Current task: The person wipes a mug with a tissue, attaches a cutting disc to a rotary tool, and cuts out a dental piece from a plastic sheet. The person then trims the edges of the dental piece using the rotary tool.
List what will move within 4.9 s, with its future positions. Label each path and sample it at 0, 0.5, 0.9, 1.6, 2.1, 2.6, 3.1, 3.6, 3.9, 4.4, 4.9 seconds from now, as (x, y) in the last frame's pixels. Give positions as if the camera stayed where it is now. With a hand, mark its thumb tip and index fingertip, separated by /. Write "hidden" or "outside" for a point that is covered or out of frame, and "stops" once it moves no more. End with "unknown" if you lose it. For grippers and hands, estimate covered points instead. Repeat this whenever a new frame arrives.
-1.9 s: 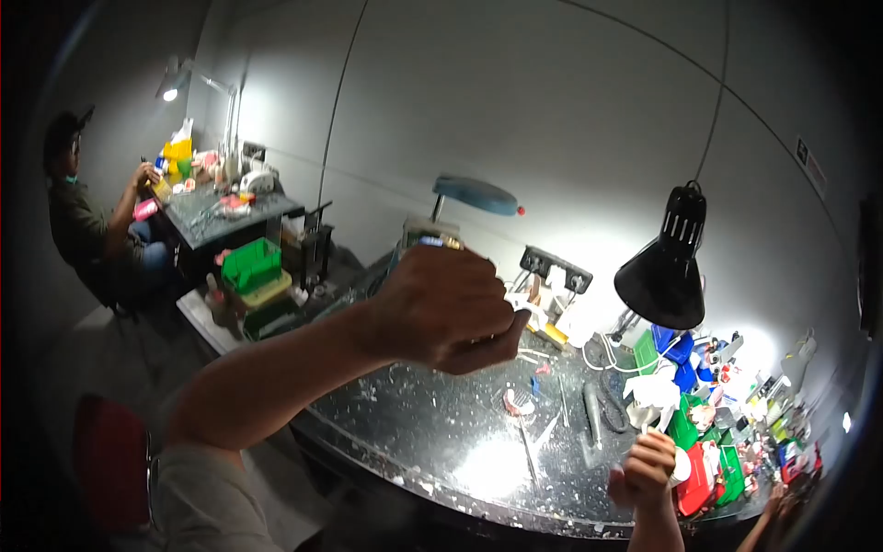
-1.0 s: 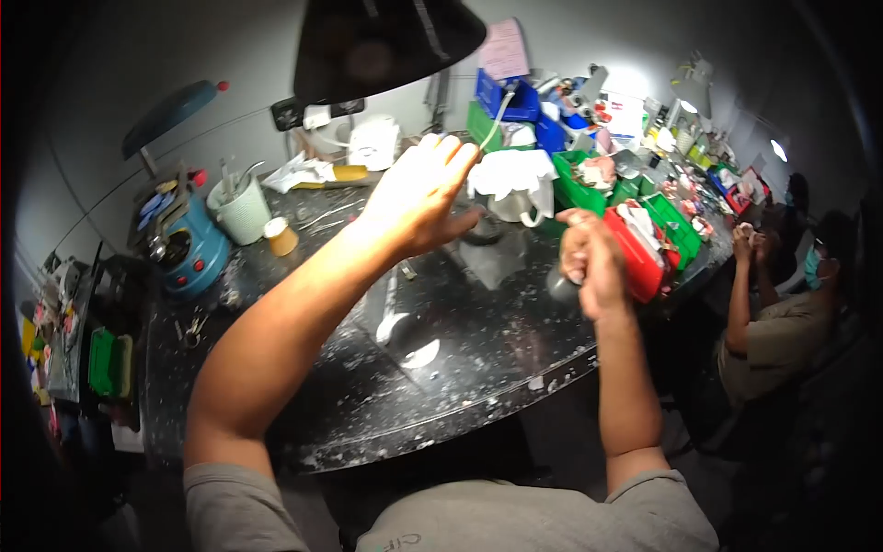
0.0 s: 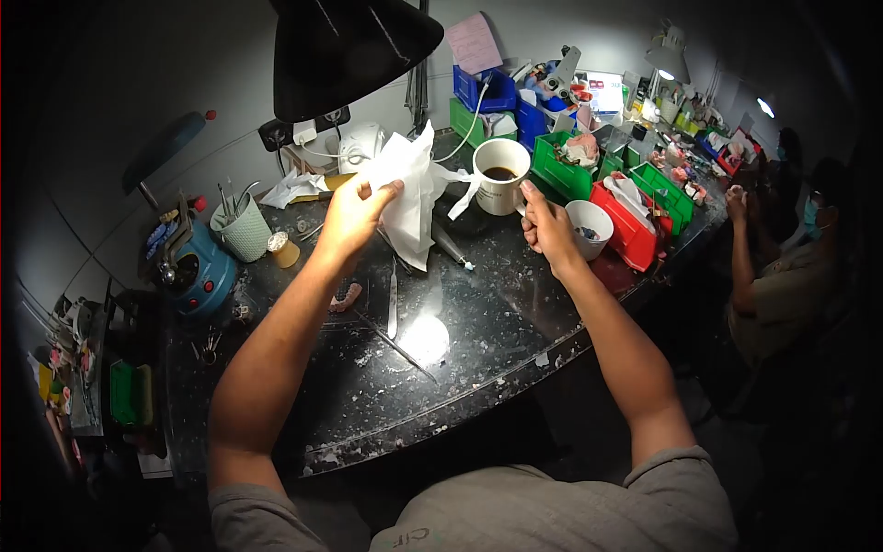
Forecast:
white tissue: (410, 190) (353, 274) (305, 347) (263, 389) (305, 300) (447, 156) (458, 153) (480, 137) (497, 144) stops
white printed mug: (501, 177) (504, 299) (536, 357) (529, 396) (571, 308) (525, 240) (504, 211) (501, 184) (500, 173) (505, 177) hidden
gray rotary handpiece: (448, 246) (448, 246) (448, 246) (448, 246) (448, 246) (448, 246) (448, 246) (448, 246) (448, 246) (448, 246) (423, 243)
small white-tipped bur: (469, 266) (469, 266) (469, 266) (469, 266) (469, 266) (469, 266) (469, 266) (469, 266) (469, 266) (469, 266) (432, 227)
left hand: (401, 186)/(397, 177) (405, 335)/(400, 292) (369, 360)/(364, 323) (360, 345)/(371, 319) (383, 300)/(385, 266) (571, 256)/(559, 178) (518, 186)/(534, 166) (561, 188)/(567, 148) (571, 196)/(567, 138) (397, 349)/(410, 321) (401, 280)/(362, 235)
right hand: (528, 182)/(537, 221) (534, 367)/(560, 322) (588, 490)/(568, 374) (598, 412)/(591, 399) (664, 323)/(621, 350) (555, 223)/(542, 253) (531, 190)/(532, 228) (517, 162)/(508, 175) (519, 161)/(513, 171) (494, 189)/(511, 206) (419, 208)/(416, 216)

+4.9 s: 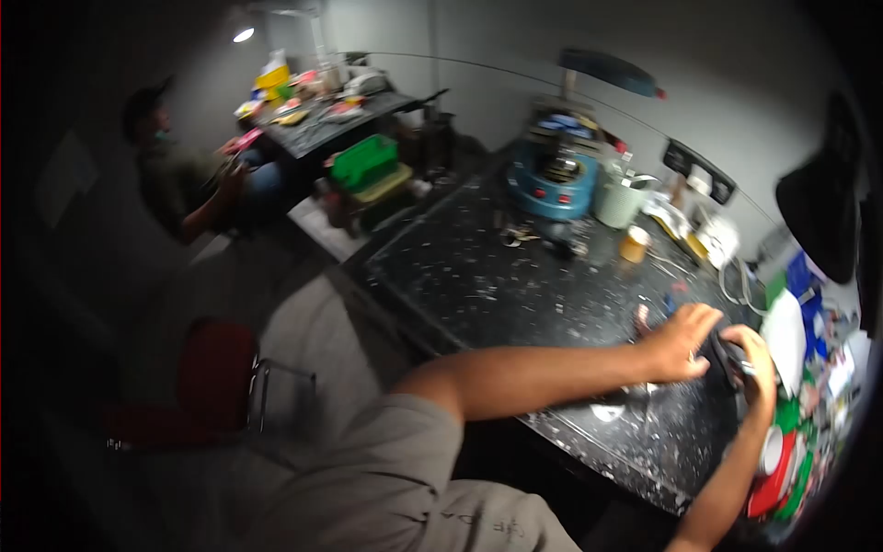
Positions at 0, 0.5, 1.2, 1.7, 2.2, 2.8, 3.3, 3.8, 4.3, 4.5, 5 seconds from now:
gray rotary handpiece: (728, 359) (712, 361) (703, 346) (701, 344) (701, 343) (701, 347) (705, 347) (727, 389) (699, 480) (698, 485) (714, 453)
small white-tipped bur: (735, 355) (748, 302) (738, 299) (736, 297) (736, 295) (737, 294) (749, 310) (759, 324) (738, 311) (730, 306) (710, 294)
thin dark metal spatula: (650, 417) (650, 417) (650, 417) (650, 417) (650, 417) (650, 417) (650, 417) (650, 417) (650, 417) (647, 355) hidden
left hand: (703, 366)/(716, 314) (721, 391)/(700, 398) (709, 380)/(694, 391) (707, 379)/(692, 389) (708, 377)/(692, 389) (707, 376)/(695, 386) (688, 369)/(684, 379) (696, 413)/(690, 411) (684, 472)/(679, 461) (688, 474)/(680, 464) (701, 452)/(688, 441)
right hand: (734, 331)/(726, 333) (749, 346)/(726, 327) (720, 347)/(700, 347) (716, 344)/(698, 348) (718, 345)/(700, 346) (719, 342)/(699, 343) (701, 335)/(688, 332) (773, 326)/(761, 317) (665, 354)/(671, 360) (646, 377)/(658, 373) (669, 354)/(679, 352)

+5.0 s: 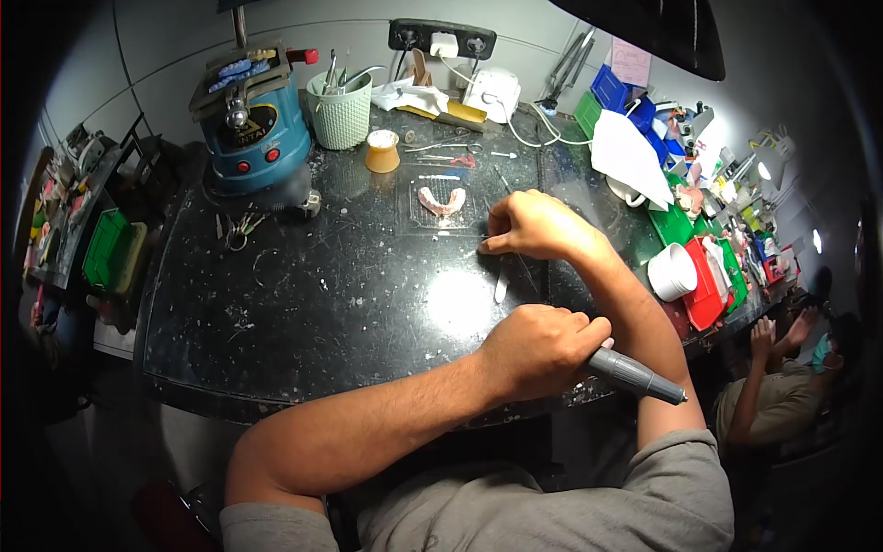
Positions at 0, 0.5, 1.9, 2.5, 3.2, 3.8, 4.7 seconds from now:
gray rotary handpiece: (628, 371) (510, 211) (550, 221) (543, 223) (532, 225) (556, 220) (549, 182)
clear plastic sheet with dental mold: (440, 203) (440, 203) (440, 203) (440, 203) (440, 203) (440, 203) (462, 200)
cutting disc on mandrel: hidden hidden (601, 155) (593, 157) (580, 160) (596, 160) (525, 148)
left hand: (604, 347)/(579, 346) (544, 233)/(530, 245) (554, 242)/(538, 262) (549, 240)/(531, 264) (544, 248)/(528, 257) (561, 265)/(550, 273) (461, 225)/(448, 195)
right hand: (490, 250)/(503, 240) (426, 131)/(420, 121) (611, 151)/(602, 142) (599, 152)/(596, 145) (589, 160)/(589, 143) (534, 207)/(545, 225) (545, 195)/(546, 182)

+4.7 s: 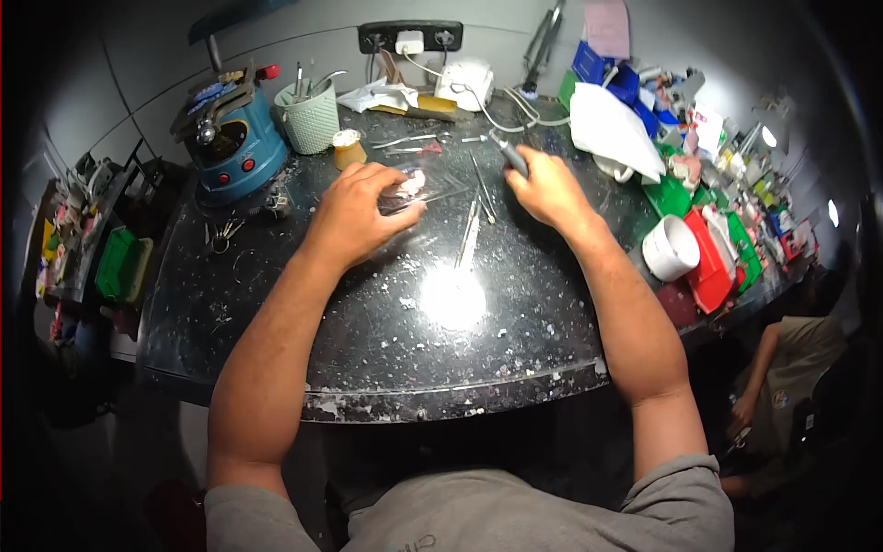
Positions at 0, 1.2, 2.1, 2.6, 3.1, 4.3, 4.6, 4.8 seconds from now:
gray rotary handpiece: (516, 160) (461, 78) (506, 152) (502, 186) (464, 213) (457, 225) stops
clear plastic sheet with dental mold: (417, 186) (478, 173) (414, 132) (407, 200) (388, 237) stops
cutting disc on mandrel: (486, 128) hidden (481, 130) (474, 169) (423, 217) (421, 229) stops
left hand: (414, 211)/(400, 183) (445, 203)/(427, 167) (383, 154)/(363, 133) (382, 152)/(397, 174) (395, 185)/(388, 202) stops
right hand: (512, 174)/(514, 161) (459, 89)/(468, 81) (492, 157)/(495, 150) (471, 208)/(492, 178) (448, 259)/(463, 210) (437, 265)/(466, 225) stops

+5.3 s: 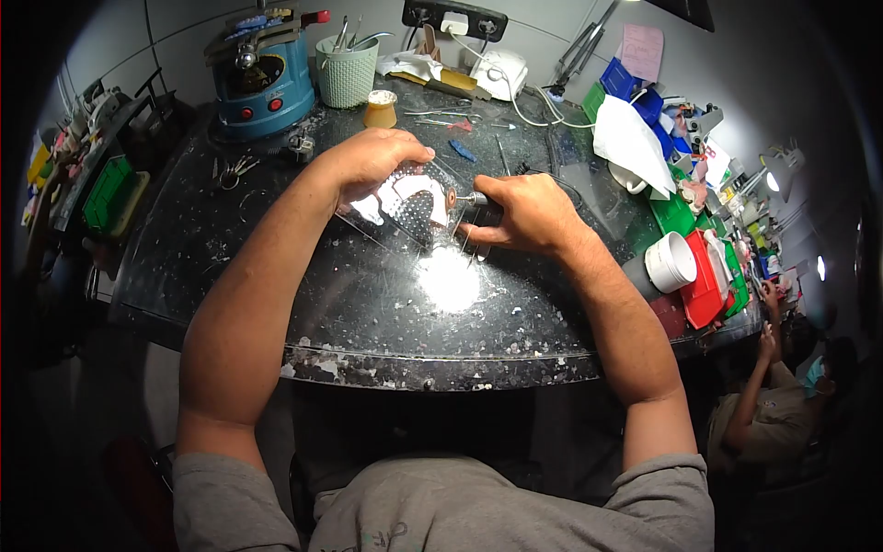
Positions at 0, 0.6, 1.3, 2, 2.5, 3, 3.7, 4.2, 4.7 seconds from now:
clear plastic sheet with dental mold: (411, 204) (411, 204) (412, 196) (414, 192) (414, 189) (415, 187) stops
left hand: (431, 154)/(422, 167) (431, 151)/(422, 166) (430, 143)/(419, 161) (426, 137)/(420, 153) (425, 135)/(417, 151) (426, 131)/(420, 148) stops
right hand: (465, 232)/(489, 200) (468, 232)/(488, 202) (470, 226)/(489, 202) (466, 217)/(494, 203) (465, 212)/(495, 201) (467, 211)/(500, 201) (472, 209)/(498, 199) stops

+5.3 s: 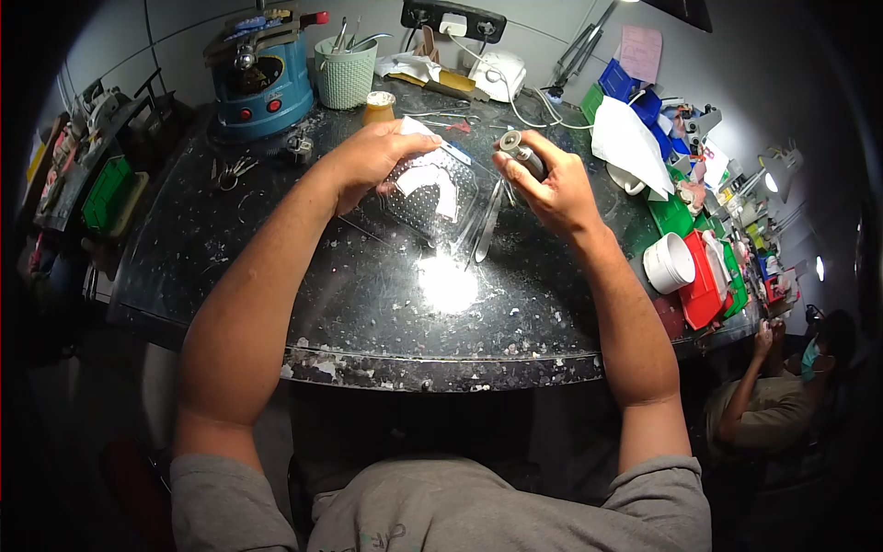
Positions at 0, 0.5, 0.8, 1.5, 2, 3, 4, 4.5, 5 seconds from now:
gray rotary handpiece: (526, 161) (561, 140) (514, 173) (508, 174) (509, 173) (507, 176) (503, 177) (504, 177) (501, 193)
clear plastic sheet with dental mold: (425, 190) (465, 141) (446, 152) (454, 154) (457, 154) (458, 152) (459, 152) (461, 151) (432, 188)
cutting disc on mandrel: (509, 141) (559, 100) (487, 152) (479, 157) (480, 155) (476, 156) (473, 160) (474, 160) (469, 185)
left hand: (436, 139)/(432, 156) (430, 115)/(433, 101) (423, 114)/(433, 97) (438, 116)/(452, 93) (441, 118)/(454, 95) (438, 117)/(448, 92) (441, 122)/(450, 94) (437, 117)/(450, 91) (425, 140)/(444, 140)
right hand: (492, 166)/(503, 153) (531, 126)/(541, 131) (477, 220)/(512, 168) (472, 207)/(509, 169) (473, 205)/(509, 169) (472, 201)/(507, 174) (471, 204)/(505, 178) (472, 202)/(505, 175) (476, 244)/(507, 191)

